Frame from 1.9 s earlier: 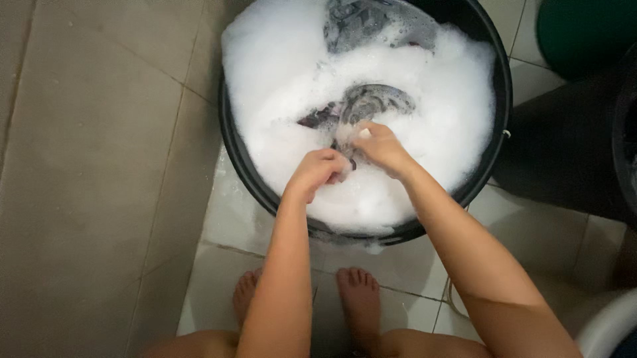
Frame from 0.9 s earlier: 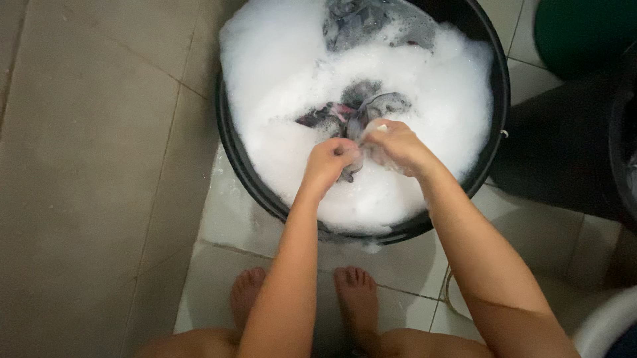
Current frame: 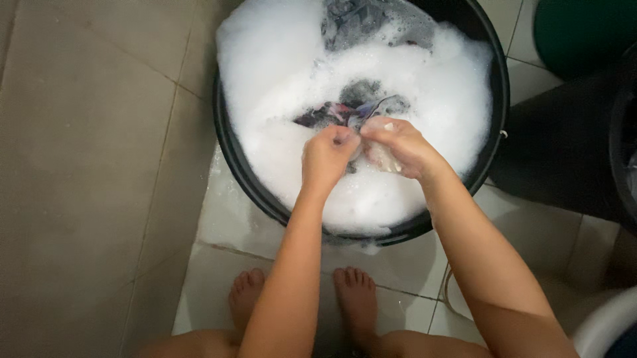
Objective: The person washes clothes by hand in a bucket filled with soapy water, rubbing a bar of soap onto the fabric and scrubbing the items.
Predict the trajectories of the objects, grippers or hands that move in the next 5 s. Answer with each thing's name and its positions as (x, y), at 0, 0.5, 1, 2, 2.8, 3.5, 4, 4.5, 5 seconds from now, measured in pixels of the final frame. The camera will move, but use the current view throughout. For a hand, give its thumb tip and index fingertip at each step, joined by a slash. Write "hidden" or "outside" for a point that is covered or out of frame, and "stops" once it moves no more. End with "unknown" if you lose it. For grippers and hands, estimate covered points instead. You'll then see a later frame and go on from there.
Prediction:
white bar of soap: (383, 154) (382, 151) (407, 150) (438, 182) (315, 148) (420, 69) (441, 65) (352, 124) hidden
black and orange patterned garment: (356, 131) (359, 131) (353, 126) (347, 156) (284, 165) (343, 104) (342, 106) (309, 130) (302, 122)
left hand: (357, 138)/(349, 134) (358, 133)/(349, 130) (301, 107)/(300, 105) (323, 126)/(329, 114) (241, 137)/(287, 141) (317, 137)/(333, 140) (274, 113)/(293, 106) (296, 134)/(307, 136) (305, 137)/(327, 134)
right hand: (365, 132)/(364, 132) (366, 135)/(364, 132) (407, 123)/(405, 119) (431, 207)/(418, 209) (313, 162)/(290, 138) (400, 58)/(402, 47) (436, 65)/(442, 51) (349, 129)/(353, 101) (325, 130)/(327, 115)

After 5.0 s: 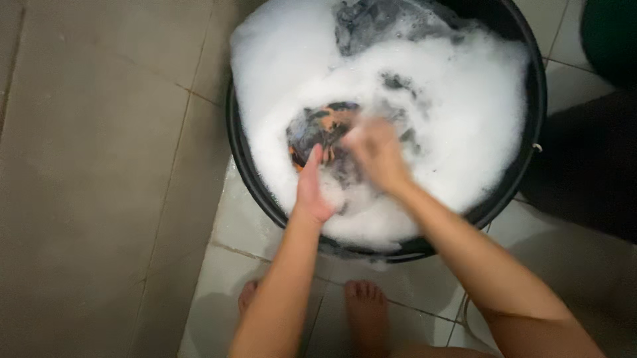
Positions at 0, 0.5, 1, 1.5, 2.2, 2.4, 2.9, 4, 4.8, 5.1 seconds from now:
white bar of soap: hidden hidden hidden hidden (422, 140) (608, 108) outside outside hidden hidden
black and orange patterned garment: (323, 137) (322, 143) (325, 142) (320, 157) (416, 209) (406, 193) (413, 193) (391, 192) (329, 168) (339, 175)
left hand: (327, 152)/(349, 149) (325, 152)/(347, 146) (313, 152)/(339, 145) (329, 148)/(355, 132) (395, 147)/(441, 157) (373, 140)/(423, 159) (376, 137)/(431, 160) (351, 130)/(410, 162) (241, 127)/(273, 135) (325, 136)/(361, 133)
right hand: (347, 145)/(349, 130) (322, 174)/(312, 151) (328, 161)/(330, 144) (324, 174)/(313, 149) (410, 138)/(412, 122) (606, 104)/outside (625, 129)/outside (405, 182)/(402, 169) (387, 184)/(392, 168) (335, 146)/(336, 144)

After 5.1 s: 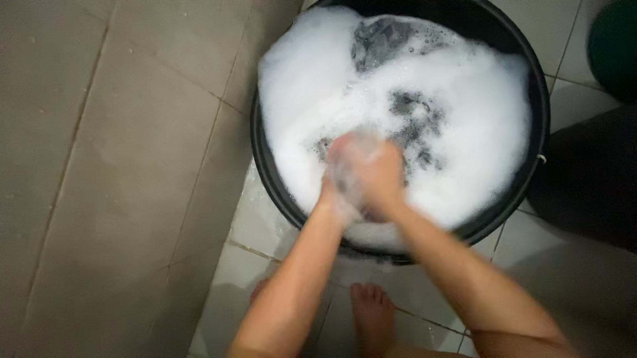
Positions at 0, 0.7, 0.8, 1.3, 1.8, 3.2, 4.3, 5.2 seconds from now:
black and orange patterned garment: (350, 171) (350, 157) (336, 166) (374, 157) (349, 156) (339, 172) (341, 185) (335, 159)
left hand: (339, 135)/(370, 134) (281, 117)/(306, 120) (273, 114)/(300, 122) (354, 143)/(377, 144) (290, 111)/(319, 116) (294, 147)/(328, 145) (343, 144)/(370, 151) (269, 114)/(282, 126)
right hand: (347, 145)/(349, 144) (388, 136)/(389, 127) (380, 185)/(373, 162) (337, 147)/(353, 141) (385, 138)/(391, 142) (370, 168)/(370, 169) (331, 162)/(343, 157) (375, 172)/(375, 159)

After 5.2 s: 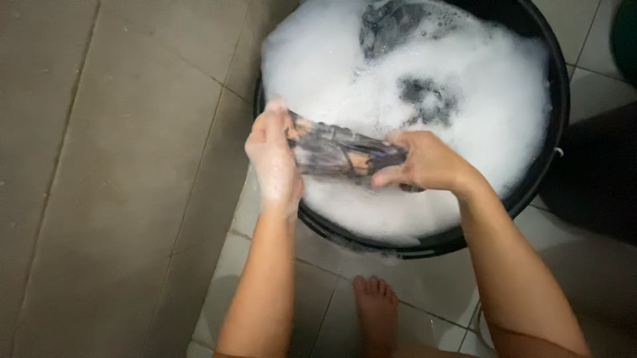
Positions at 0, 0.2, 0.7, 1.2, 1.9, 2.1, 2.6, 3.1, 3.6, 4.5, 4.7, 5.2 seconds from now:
black and orange patterned garment: (343, 154) (367, 147) (372, 160) (371, 166) (394, 142) (366, 152) (376, 163) (356, 158) (349, 178) (391, 121) (387, 123) (438, 153)
left hand: (275, 105)/(288, 118) (301, 129)/(312, 132) (368, 132)/(384, 127) (339, 131)/(351, 137) (351, 188)/(351, 180) (307, 131)/(321, 134) (363, 141)/(392, 143) (285, 102)/(323, 116) (342, 144)/(360, 152) (372, 113)/(366, 109) (356, 137)/(356, 136) (402, 163)/(406, 144)
right hand: (384, 168)/(384, 155) (384, 149)/(384, 145) (337, 149)/(343, 133) (387, 121)/(392, 105) (438, 119)/(437, 96) (421, 126)/(423, 111) (349, 137)/(357, 129) (390, 140)/(389, 142) (344, 156)/(348, 148) (378, 191)/(377, 162) (390, 183)/(390, 169) (521, 173)/(511, 166)

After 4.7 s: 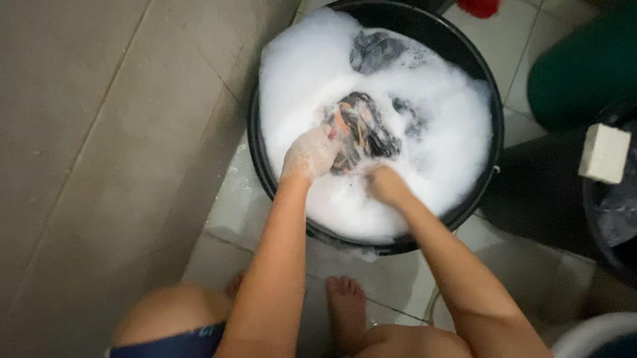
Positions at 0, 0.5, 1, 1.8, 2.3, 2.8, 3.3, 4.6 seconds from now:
black and orange patterned garment: (360, 131) (402, 162) (384, 132) (395, 153) (471, 165) (378, 164) (374, 152) (355, 160)
left hand: (334, 140)/(332, 140) (369, 170)/(373, 153) (395, 158)/(397, 145) (345, 108)/(342, 99) (331, 121)/(345, 132) (347, 163)/(349, 159) (343, 135)/(354, 130) (336, 128)/(355, 135)
right hand: (358, 187)/(358, 174) (470, 180)/(462, 175) (393, 180)/(392, 164) (484, 176)/(478, 159) (626, 165)/(600, 144) (363, 185)/(373, 153) (373, 170)/(382, 147) (352, 182)/(359, 150)

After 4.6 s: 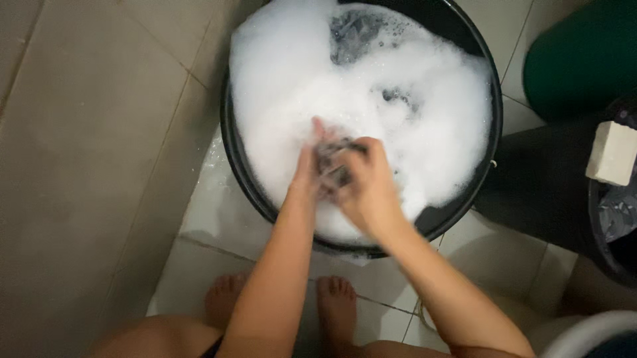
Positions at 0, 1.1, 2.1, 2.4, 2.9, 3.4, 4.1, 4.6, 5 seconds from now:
black and orange patterned garment: (336, 164) (343, 170) (348, 179) (334, 163) (388, 153) (378, 164) (343, 168) (339, 177) (348, 180)
left hand: (315, 125)/(336, 133) (312, 147)/(318, 141) (327, 156)/(330, 163) (335, 128)/(349, 138) (374, 133)/(383, 126) (301, 131)/(309, 138) (330, 187)/(329, 145) (302, 180)/(305, 151) (294, 120)/(294, 103)
right hand: (334, 191)/(340, 156) (354, 161)/(362, 148) (347, 167)/(356, 158) (323, 175)/(334, 161) (424, 145)/(422, 126) (451, 176)/(466, 155) (363, 190)/(365, 150) (387, 177)/(382, 158) (446, 144)/(434, 142)

